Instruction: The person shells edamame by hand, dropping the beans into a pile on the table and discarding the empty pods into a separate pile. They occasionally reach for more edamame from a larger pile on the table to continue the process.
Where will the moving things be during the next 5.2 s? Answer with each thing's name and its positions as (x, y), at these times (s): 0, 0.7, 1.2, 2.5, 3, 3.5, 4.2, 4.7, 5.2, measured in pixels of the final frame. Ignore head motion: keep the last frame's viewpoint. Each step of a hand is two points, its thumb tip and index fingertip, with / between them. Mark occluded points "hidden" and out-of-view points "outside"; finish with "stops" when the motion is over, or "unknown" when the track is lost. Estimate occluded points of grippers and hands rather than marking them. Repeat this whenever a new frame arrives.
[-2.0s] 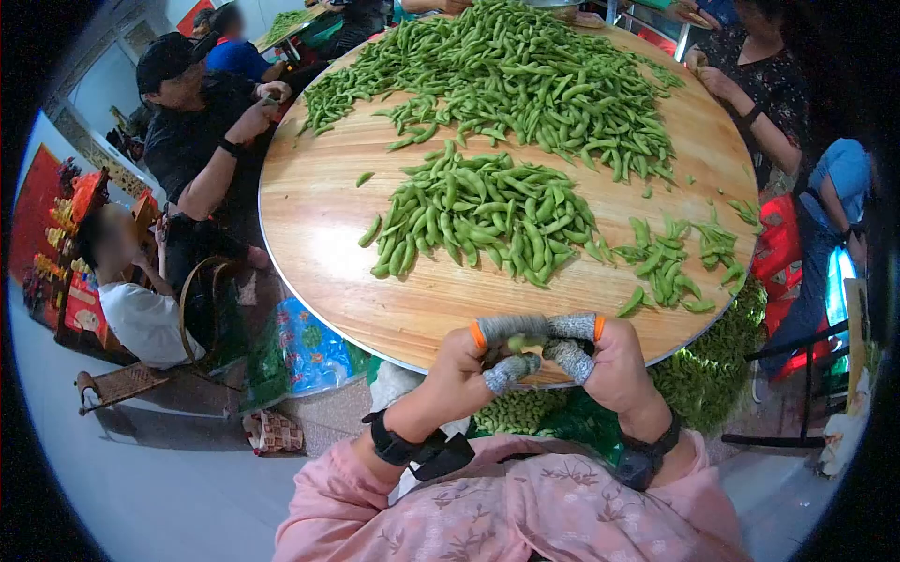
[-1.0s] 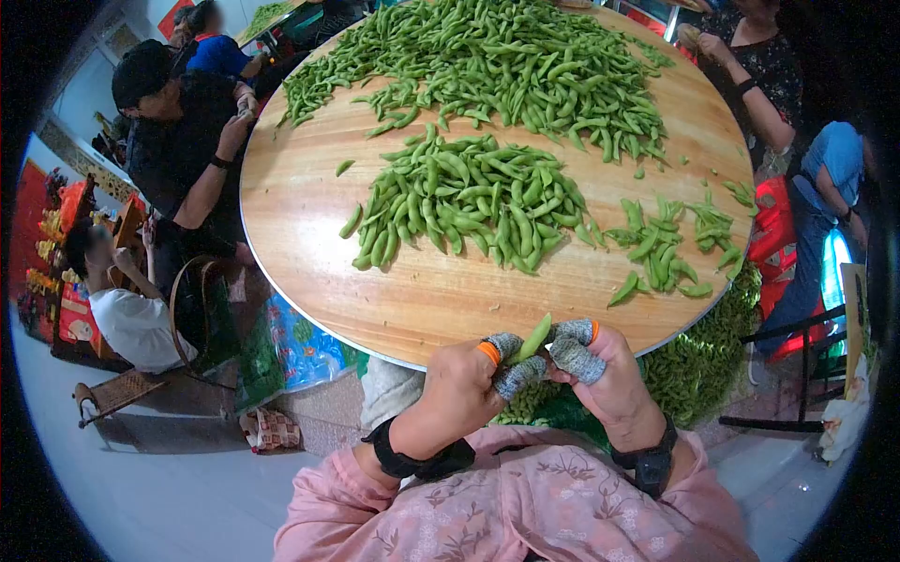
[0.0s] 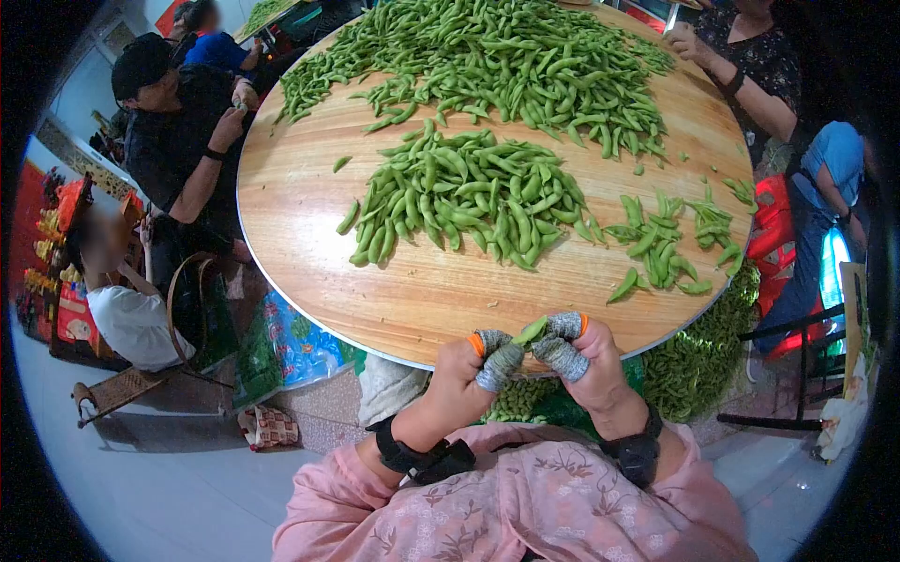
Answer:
green edamame pod: (530, 332) (525, 341) (526, 337) (617, 251) stops
green edamame pod: hidden hidden hidden (491, 252) (520, 328) (526, 330) (519, 331) (510, 342) (518, 334)
left hand: (522, 353)/(516, 359) (518, 353)/(518, 368) (509, 364)/(514, 349) (484, 270)/(477, 268) (511, 346)/(513, 339) (507, 357)/(506, 331) (501, 349)/(502, 336) (495, 327)/(503, 348) (519, 347)/(519, 342)
right hand: (539, 349)/(531, 338) (538, 353)/(533, 347) (547, 340)/(545, 335) (544, 317)/(537, 287) (535, 334)/(524, 331) (538, 332)/(531, 328) (527, 340)/(518, 335) (525, 357)/(527, 342) (536, 342)/(526, 336)

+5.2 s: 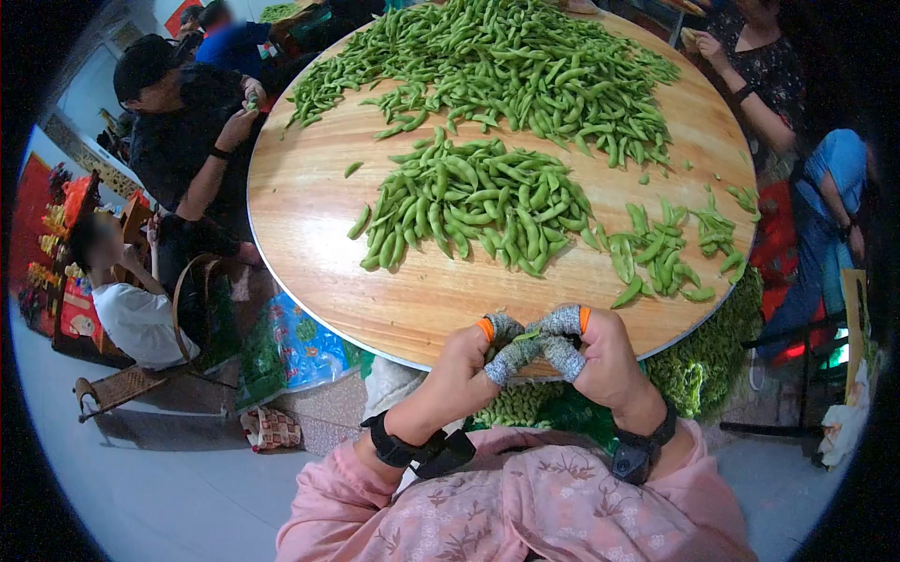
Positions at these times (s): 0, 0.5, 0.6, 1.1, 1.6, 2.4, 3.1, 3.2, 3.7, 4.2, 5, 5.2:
green edamame pod: hidden hidden hidden hidden hidden hidden hidden hidden hidden (520, 297) (531, 329) (538, 333)
left hand: (527, 350)/(526, 345) (517, 342)/(520, 345) (519, 348)/(523, 351) (511, 362)/(517, 347) (507, 368)/(507, 349) (503, 344)/(515, 347) (519, 349)/(524, 345) (521, 361)/(526, 353) (432, 232)/(418, 227) (490, 303)/(489, 291) (517, 361)/(525, 327) (509, 365)/(522, 332)
right hand: (544, 345)/(534, 339) (536, 347)/(528, 342) (542, 338)/(536, 334) (545, 333)/(536, 332) (545, 332)/(537, 328) (529, 364)/(525, 344) (537, 349)/(523, 337) (549, 337)/(537, 326) (643, 296)/(644, 277) (535, 324)/(534, 286) (553, 344)/(542, 335) (554, 348)/(542, 343)

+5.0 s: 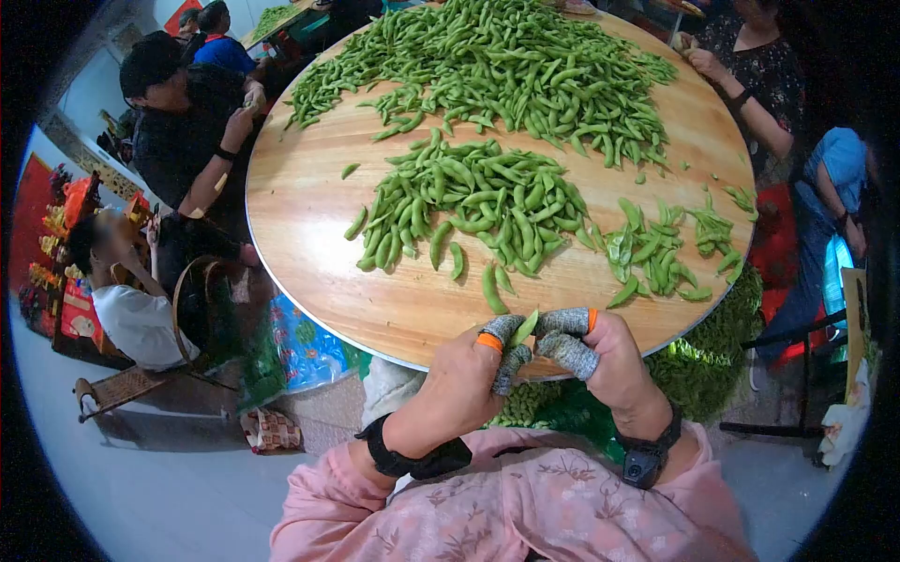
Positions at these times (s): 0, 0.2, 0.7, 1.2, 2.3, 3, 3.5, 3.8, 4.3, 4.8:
green edamame pod: (525, 329) (531, 334) (529, 330) (523, 334) (518, 339) (512, 336) (525, 333) (640, 260) stops
green edamame pod: (491, 289) (491, 289) (491, 289) (491, 289) (491, 289) (491, 289) (491, 289) (493, 299) (536, 317) (527, 320)
left hand: (511, 361)/(519, 327) (503, 365)/(515, 332) (497, 369)/(506, 338) (514, 372)/(513, 352) (520, 343)/(519, 344) (508, 345)/(513, 341) (510, 353)/(514, 332) (486, 334)/(474, 299) (511, 340)/(513, 315) (507, 359)/(511, 334)
right hand: (547, 344)/(535, 334) (548, 347)/(535, 343) (541, 347)/(531, 340) (537, 344)/(530, 342) (534, 347)/(528, 343) (533, 344)/(525, 339) (539, 344)/(531, 334) (675, 263)/(680, 243) (547, 325)/(532, 304) (556, 335)/(542, 327)

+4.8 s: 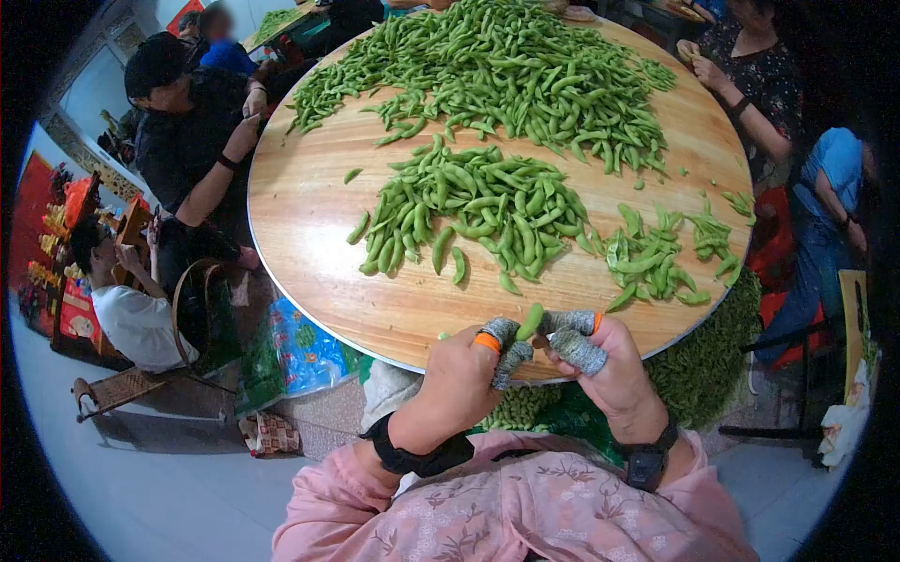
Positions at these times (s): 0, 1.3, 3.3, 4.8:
green edamame pod: (530, 322) (529, 338) stops
left hand: (509, 361)/(513, 337) (525, 343)/(527, 324) (505, 382)/(516, 353) (520, 366)/(526, 349)
right hand: (557, 337)/(544, 330) (538, 350)/(529, 341) unknown

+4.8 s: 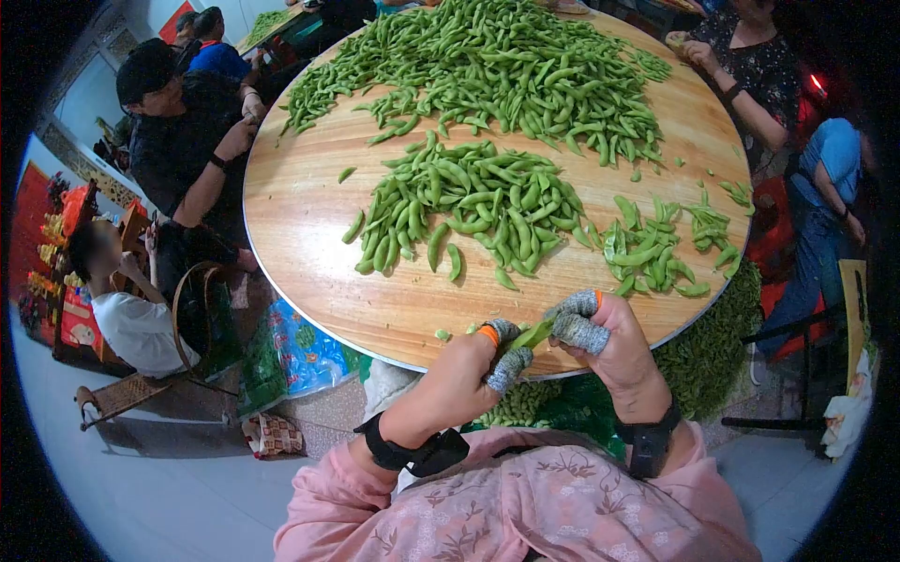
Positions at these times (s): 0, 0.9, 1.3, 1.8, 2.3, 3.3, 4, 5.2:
green edamame pod: (532, 336) (528, 317) (534, 323) (537, 326) (565, 323) hidden hidden hidden
green edamame pod: (454, 261) (454, 261) (454, 261) (454, 261) (454, 261) (524, 307) (525, 340) (527, 337)
left hand: (518, 363)/(523, 345) (513, 360)/(520, 346) (507, 376)/(519, 348) (521, 354)/(525, 366) (498, 365)/(509, 347) (502, 317)/(511, 306) (517, 339)/(516, 297) (517, 354)/(519, 358)
right hand: (553, 331)/(547, 325) (544, 338)/(533, 335) (541, 342)/(531, 340) (539, 353)/(532, 342) (582, 334)/(582, 320) (543, 327)/(539, 302) (530, 354)/(516, 331) (548, 352)/(532, 344)

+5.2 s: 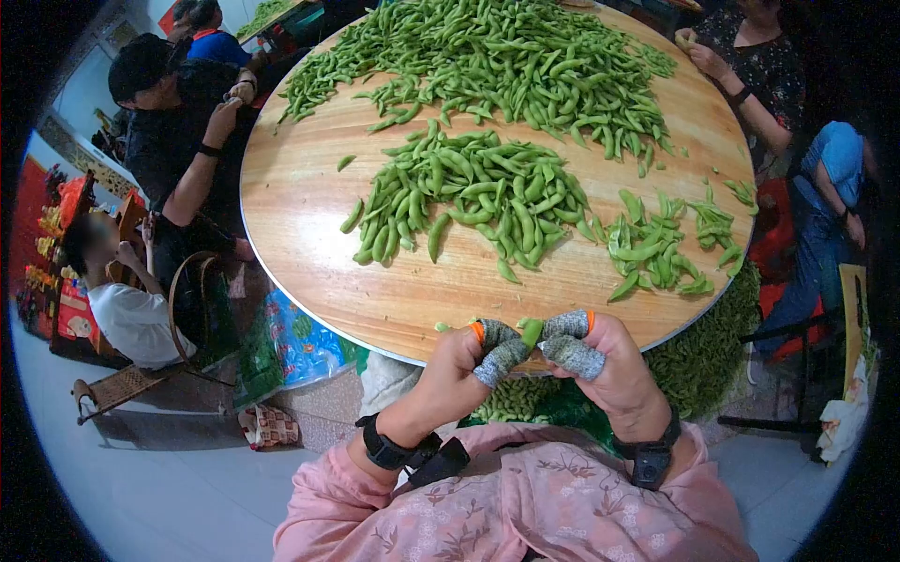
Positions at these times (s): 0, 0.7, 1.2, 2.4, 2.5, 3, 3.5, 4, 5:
green edamame pod: (532, 333) (528, 324) (521, 325) (521, 335) (514, 340) (513, 360) hidden hidden hidden
green edamame pod: (508, 273) (508, 273) (508, 273) (508, 273) (508, 273) (508, 273) (511, 269) (538, 324) (531, 332)
left hand: (520, 350)/(522, 354) (520, 352)/(516, 348) (518, 357)/(516, 346) (496, 340)/(500, 333) (501, 341)/(501, 327) (515, 370)/(519, 360) (486, 292)/(488, 277) (526, 339)/(524, 320) (507, 367)/(516, 338)
right hand: (552, 349)/(536, 339) (535, 338)/(531, 334) (534, 339)/(530, 333) (544, 336)/(537, 326) (541, 342)/(533, 333) (537, 370)/(527, 364) (683, 287)/(686, 261) (552, 324)/(545, 311) (542, 340)/(533, 334)

